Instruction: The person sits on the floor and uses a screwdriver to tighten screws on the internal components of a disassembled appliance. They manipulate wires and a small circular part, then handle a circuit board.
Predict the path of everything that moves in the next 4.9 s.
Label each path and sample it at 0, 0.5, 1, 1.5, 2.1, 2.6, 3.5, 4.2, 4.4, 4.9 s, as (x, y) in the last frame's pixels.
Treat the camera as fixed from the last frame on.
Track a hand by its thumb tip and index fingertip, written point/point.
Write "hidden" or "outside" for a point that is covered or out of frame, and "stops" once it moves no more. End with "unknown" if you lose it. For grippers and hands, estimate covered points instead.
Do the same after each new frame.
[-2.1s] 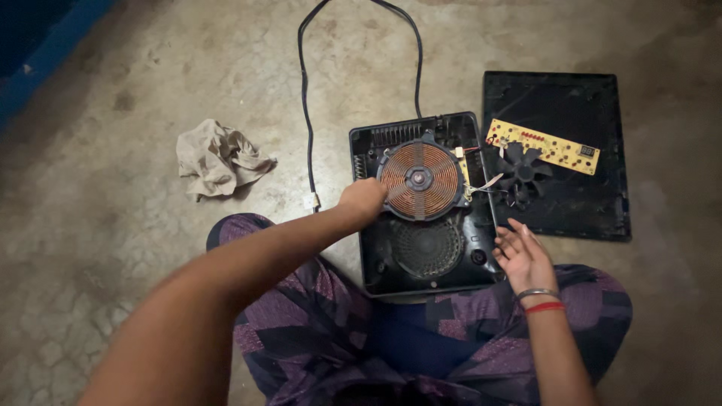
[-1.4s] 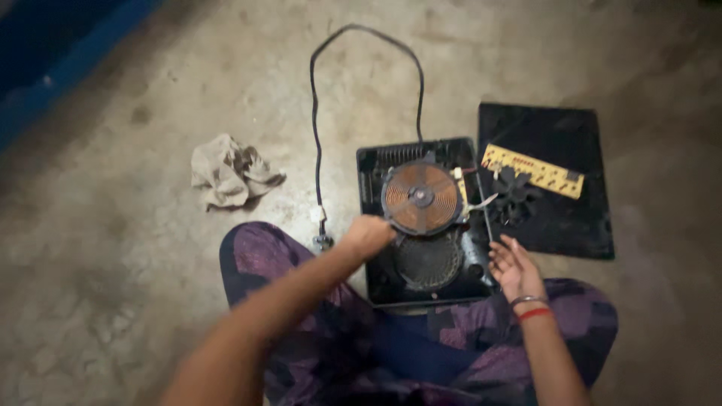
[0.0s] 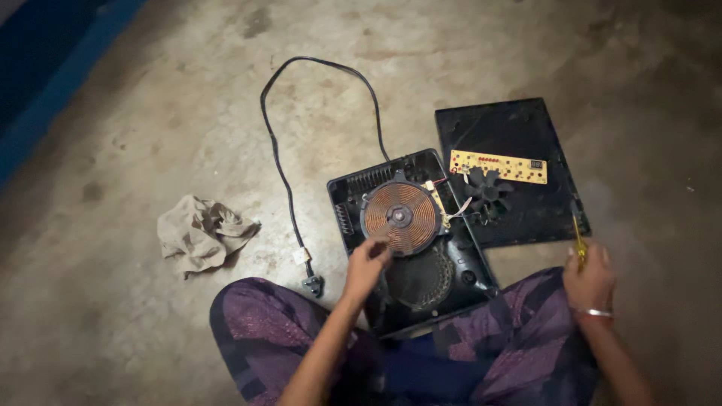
yellow screwdriver: (580, 245) (577, 231) (573, 231) (572, 231) stops
left hand: (388, 252)/(387, 242) (394, 172)/(390, 161) (392, 170)/(392, 166) (398, 166)/(399, 166) (392, 175)/(393, 169) stops
right hand: (573, 251)/(585, 242) (570, 234)/(579, 226) (566, 235)/(575, 229) (565, 234)/(574, 229) (564, 234)/(574, 228) (563, 235)/(571, 230) stops

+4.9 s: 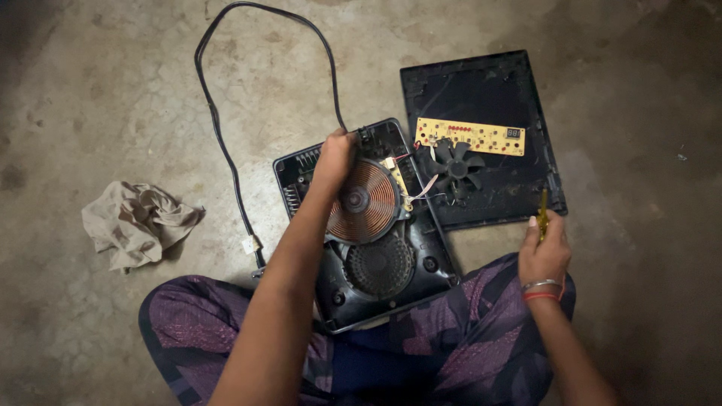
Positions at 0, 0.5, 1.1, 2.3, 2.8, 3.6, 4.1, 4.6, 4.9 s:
yellow screwdriver: (543, 217) (530, 208) (409, 143) (371, 132) (368, 130) (372, 125) (409, 138) (435, 169) (442, 157)
small metal screw: hidden hidden hidden (349, 143) (349, 143) hidden hidden hidden (348, 166)
left hand: (352, 144)/(355, 141) (359, 170)/(336, 150) (358, 167)/(337, 148) (358, 171)/(339, 152) (358, 170)/(338, 150) (357, 168)/(338, 148) (344, 165)/(349, 152) (377, 189)/(384, 179) (343, 163)/(342, 157)
right hand: (533, 220)/(544, 213) (527, 212)/(533, 200) (403, 147)/(420, 132) (373, 129)/(378, 120) (368, 128)/(373, 119) (375, 121)/(381, 113) (417, 134)/(429, 123) (447, 164)/(461, 153) (457, 151)/(466, 142)

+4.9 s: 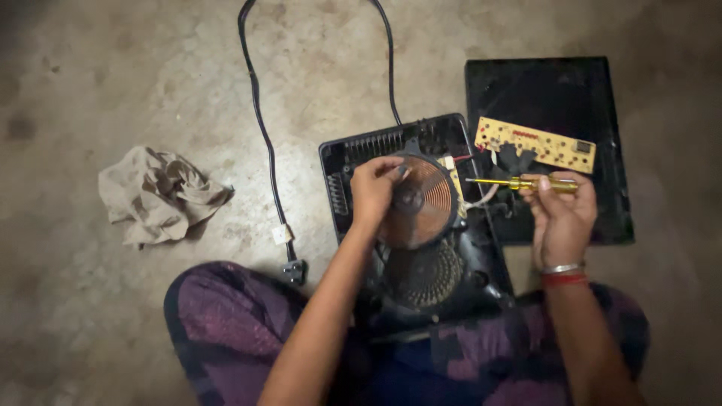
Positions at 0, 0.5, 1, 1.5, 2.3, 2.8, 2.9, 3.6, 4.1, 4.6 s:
yellow screwdriver: (523, 184) (469, 141) (473, 144) (472, 144) (473, 146) (475, 144) (475, 144) (472, 141) stops
small metal screw: (405, 173) hidden hidden hidden hidden hidden hidden hidden hidden (418, 143)
left hand: (401, 169)/(400, 161) (399, 142)/(398, 137) (399, 147)/(405, 139) (403, 141)/(404, 134) (398, 145)/(402, 135) (400, 152)/(408, 140) (401, 153)/(409, 140) (403, 165)/(411, 144) (409, 168)/(418, 145) (416, 159)/(410, 133)
right hand: (544, 181)/(557, 173) (480, 139)/(491, 130) (483, 140)/(494, 132) (483, 140)/(492, 133) (484, 141)/(493, 134) (486, 140)/(495, 135) (486, 140)/(495, 136) (480, 138)/(492, 131) (477, 143)/(487, 134) (477, 137)/(486, 130)

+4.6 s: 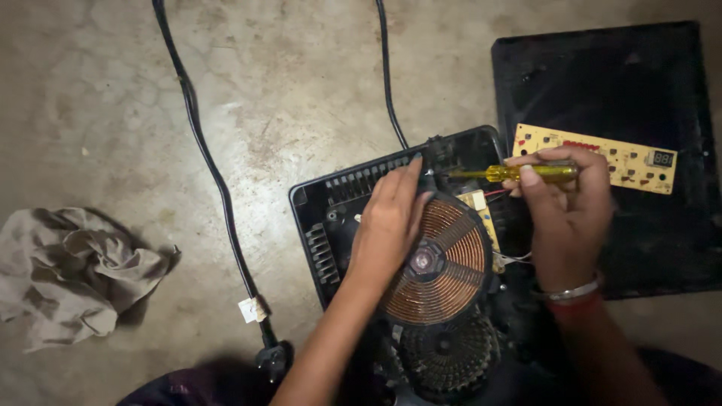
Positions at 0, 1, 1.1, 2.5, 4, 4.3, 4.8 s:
yellow screwdriver: (512, 174) (488, 159) (483, 159) (452, 154) (455, 153) stops
left hand: (427, 195)/(417, 158) (424, 178)/(424, 165) (424, 177)/(425, 165) (427, 173)/(429, 161) (434, 167)/(435, 156) stops
right hand: (529, 171)/(544, 159) (504, 151)/(513, 141) (499, 151)/(508, 141) (464, 154)/(452, 107) (445, 173)/(450, 135) (452, 153)/(464, 132) (462, 141)/(478, 126)

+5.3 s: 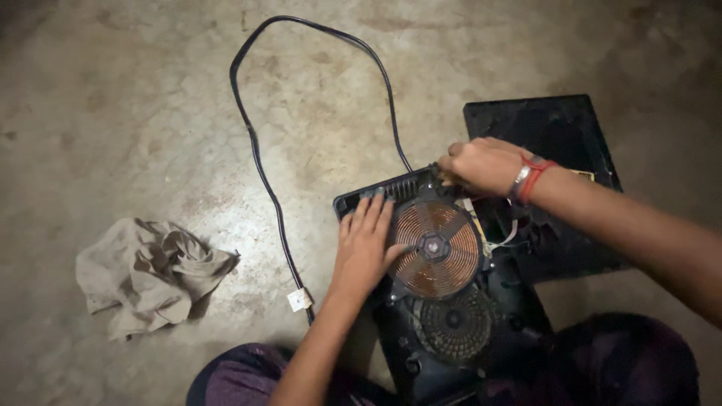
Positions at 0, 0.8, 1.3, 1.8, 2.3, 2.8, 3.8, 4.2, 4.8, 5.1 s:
left hand: (408, 247)/(388, 199) (400, 242)/(362, 190) stops
right hand: (455, 177)/(449, 168) (451, 172)/(463, 161) (455, 183)/(468, 169) (457, 182)/(459, 181) (459, 184)/(459, 181) (463, 181)/(465, 172) (455, 184)/(463, 175) (469, 182)/(466, 179) (463, 180)/(463, 173) (454, 179)/(456, 176)

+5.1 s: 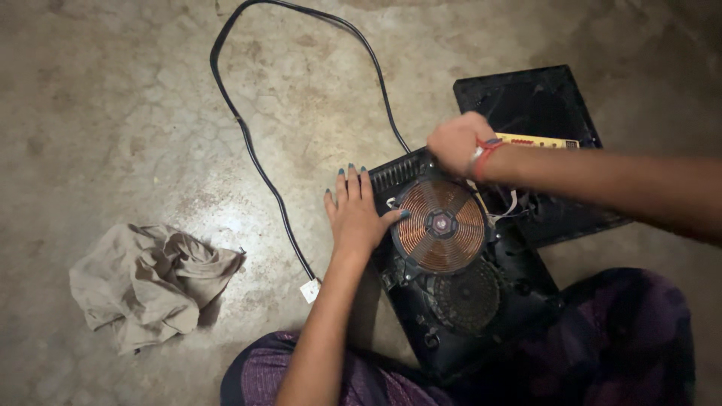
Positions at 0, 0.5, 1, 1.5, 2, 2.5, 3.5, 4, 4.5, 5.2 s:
left hand: (403, 213)/(360, 170) (402, 212)/(357, 169) (403, 212)/(358, 169) (404, 212)/(360, 169) (404, 212)/(360, 169) (401, 212)/(359, 169) (400, 214)/(356, 170) (398, 214)/(355, 171) (397, 219)/(358, 177) (339, 264)/(330, 260)
right hand: (445, 152)/(446, 149) (448, 157)/(450, 153) (449, 155)/(449, 141) (437, 146)/(442, 141) (451, 162)/(454, 155) (447, 158)/(450, 159) (450, 168)/(453, 160) (441, 166)/(448, 164) (434, 166)/(439, 169) (598, 223)/(602, 217)

